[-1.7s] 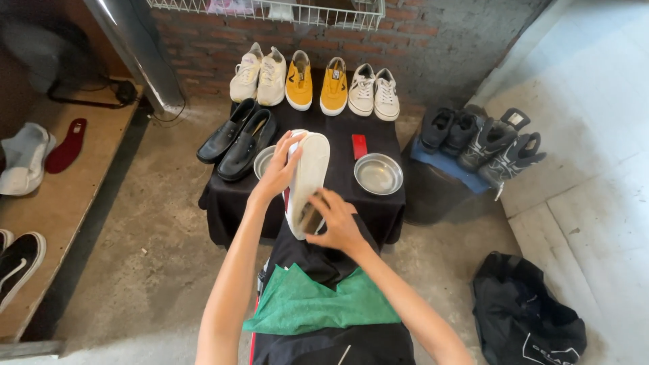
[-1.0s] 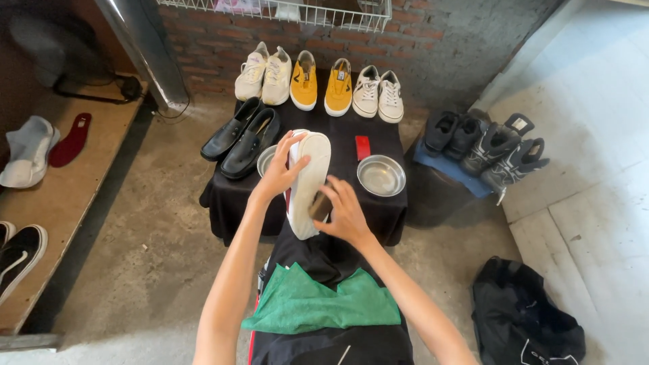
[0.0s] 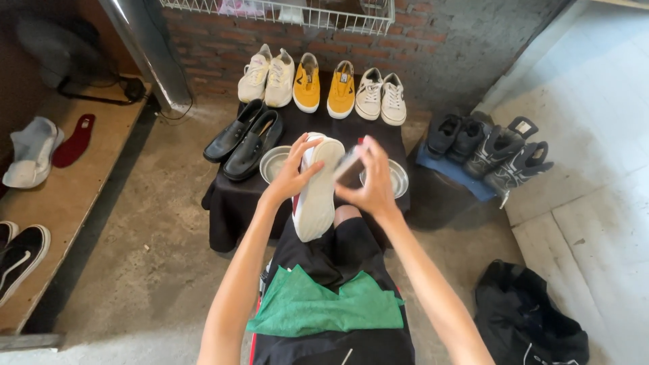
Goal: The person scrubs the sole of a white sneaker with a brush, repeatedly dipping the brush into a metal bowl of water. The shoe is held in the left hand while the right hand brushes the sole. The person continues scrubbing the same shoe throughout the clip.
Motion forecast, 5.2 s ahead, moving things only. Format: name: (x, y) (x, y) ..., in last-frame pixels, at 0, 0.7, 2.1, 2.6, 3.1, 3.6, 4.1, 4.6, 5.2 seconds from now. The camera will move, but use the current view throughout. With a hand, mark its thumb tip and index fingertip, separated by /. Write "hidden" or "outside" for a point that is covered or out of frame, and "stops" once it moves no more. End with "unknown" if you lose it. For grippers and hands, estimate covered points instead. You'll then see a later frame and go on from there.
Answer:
wooden scrub brush: (348, 165) (350, 169) (338, 181) (348, 176) (356, 175) (365, 158) (368, 157) (366, 157) (342, 185)
left hand: (324, 165)/(322, 143) (327, 167)/(325, 143) (322, 166)/(319, 142) (322, 167)/(320, 143) (328, 169)/(328, 146) (336, 172)/(336, 148) (336, 172)/(338, 149) (334, 174)/(335, 150) (327, 171)/(327, 148)
right hand: (331, 183)/(356, 147) (333, 190)/(356, 154) (321, 194)/(350, 159) (330, 187)/(361, 160) (336, 185)/(368, 158) (345, 164)/(380, 141) (349, 162)/(384, 141) (346, 163)/(378, 139) (325, 193)/(353, 168)

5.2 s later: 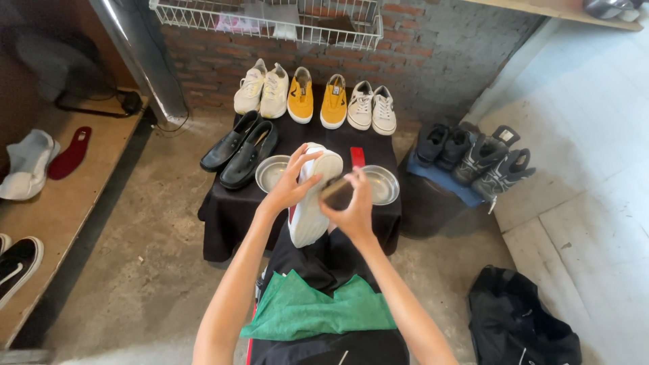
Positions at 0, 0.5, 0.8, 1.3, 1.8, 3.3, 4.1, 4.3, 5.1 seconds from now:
wooden scrub brush: (337, 192) (346, 181) (365, 175) (369, 168) (335, 202) (333, 189) (329, 215) (338, 181) (330, 215)
right hand: (320, 200)/(346, 175) (326, 192)/(362, 162) (345, 182)/(382, 159) (348, 176)/(386, 152) (323, 214)/(342, 183) (318, 201)/(340, 176) (322, 230)/(332, 200) (322, 192)/(346, 167) (323, 228)/(334, 201)

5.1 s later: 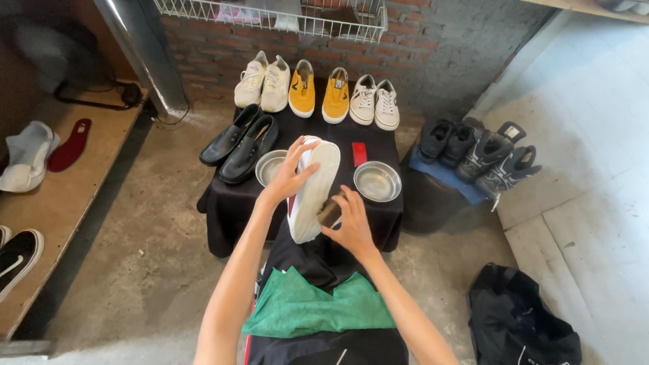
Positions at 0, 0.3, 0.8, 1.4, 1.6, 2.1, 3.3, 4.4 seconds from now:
wooden scrub brush: (330, 211) (334, 176) (349, 180) (344, 173) (337, 192) (338, 194) hidden (342, 178)
right hand: (322, 223)/(333, 196) (320, 187)/(337, 163) (336, 192)/(357, 164) (328, 180)/(356, 157) (323, 200)/(344, 178) (324, 202)/(342, 182) unknown

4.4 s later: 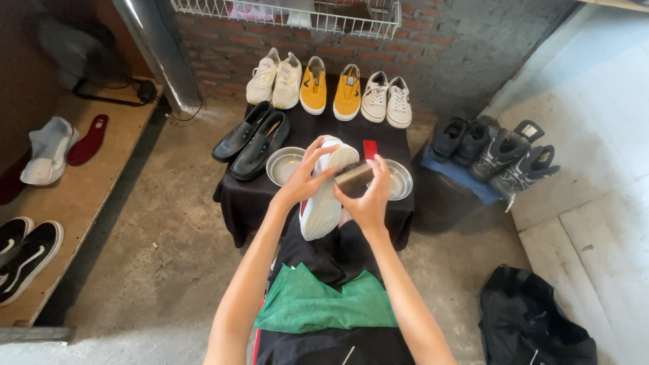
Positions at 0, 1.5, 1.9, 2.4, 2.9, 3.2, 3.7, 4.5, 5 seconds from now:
wooden scrub brush: (353, 176) (354, 187) (363, 186) (353, 195) (345, 194) (350, 189) (351, 190) (337, 180) (336, 185)
left hand: (335, 171)/(337, 149) (336, 169)/(338, 147) (336, 169)/(338, 147) (332, 168)/(333, 146) (328, 167)/(327, 146) (331, 169)/(332, 146) (330, 168)/(331, 145) (322, 162)/(319, 141) (320, 160)/(316, 140)
right hand: (334, 185)/(369, 162) (334, 189)/(373, 165) (343, 186)/(379, 170) (334, 198)/(367, 178) (326, 199)/(358, 175) (332, 191)/(363, 171) (333, 194)/(362, 171) (323, 199)/(343, 162) (326, 204)/(337, 167)

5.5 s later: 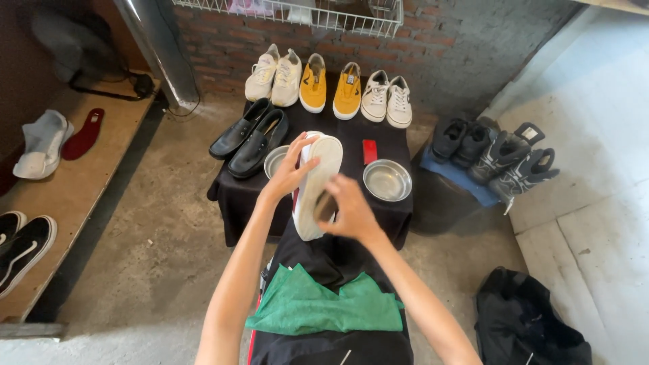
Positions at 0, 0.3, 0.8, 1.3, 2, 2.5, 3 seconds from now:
wooden scrub brush: (326, 206) (325, 187) (333, 171) (339, 166) (327, 195) (332, 176) (338, 171)
right hand: (315, 221)/(325, 182) (314, 197)/(333, 164) (318, 185)/(345, 153) (320, 181)/(350, 149) (316, 205)/(337, 172) (317, 188)/(343, 158) (320, 185)/(347, 152)

